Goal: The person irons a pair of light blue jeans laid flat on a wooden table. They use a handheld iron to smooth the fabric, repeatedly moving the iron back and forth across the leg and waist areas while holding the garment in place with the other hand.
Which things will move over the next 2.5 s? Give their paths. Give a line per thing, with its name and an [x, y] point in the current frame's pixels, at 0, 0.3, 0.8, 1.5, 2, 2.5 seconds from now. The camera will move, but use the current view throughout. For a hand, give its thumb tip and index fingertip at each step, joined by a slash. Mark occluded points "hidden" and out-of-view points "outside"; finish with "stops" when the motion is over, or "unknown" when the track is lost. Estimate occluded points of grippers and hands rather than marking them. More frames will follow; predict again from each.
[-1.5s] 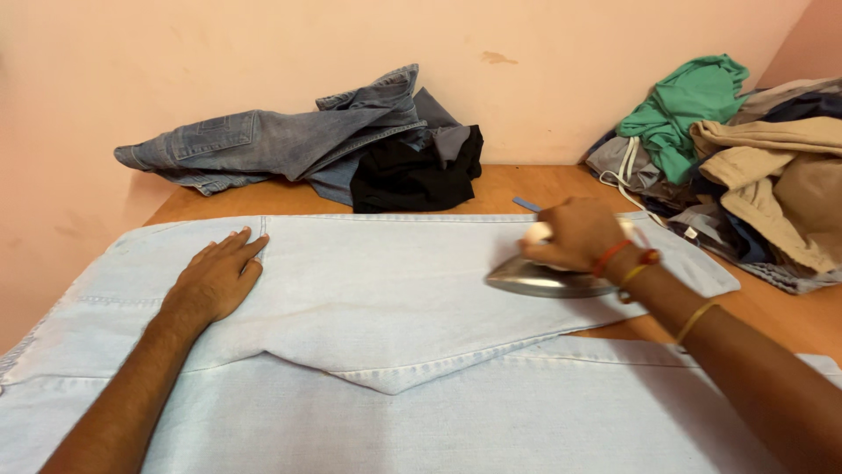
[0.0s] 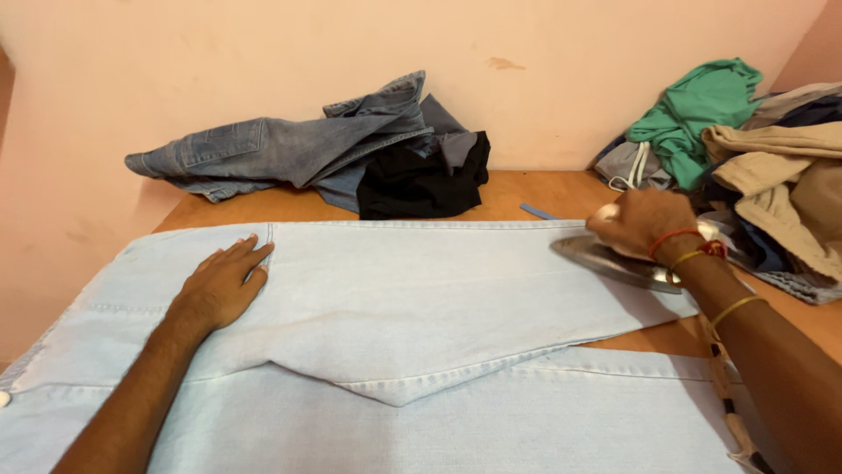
white and steel clothes iron: [629, 253] [543, 293] [382, 247] [608, 258] [621, 267] [423, 278]
right hand: [592, 223]/[623, 228] [502, 277]/[531, 262] [326, 222]/[369, 218] [566, 231]/[594, 227] [581, 245]/[611, 245] [374, 257]/[418, 244]

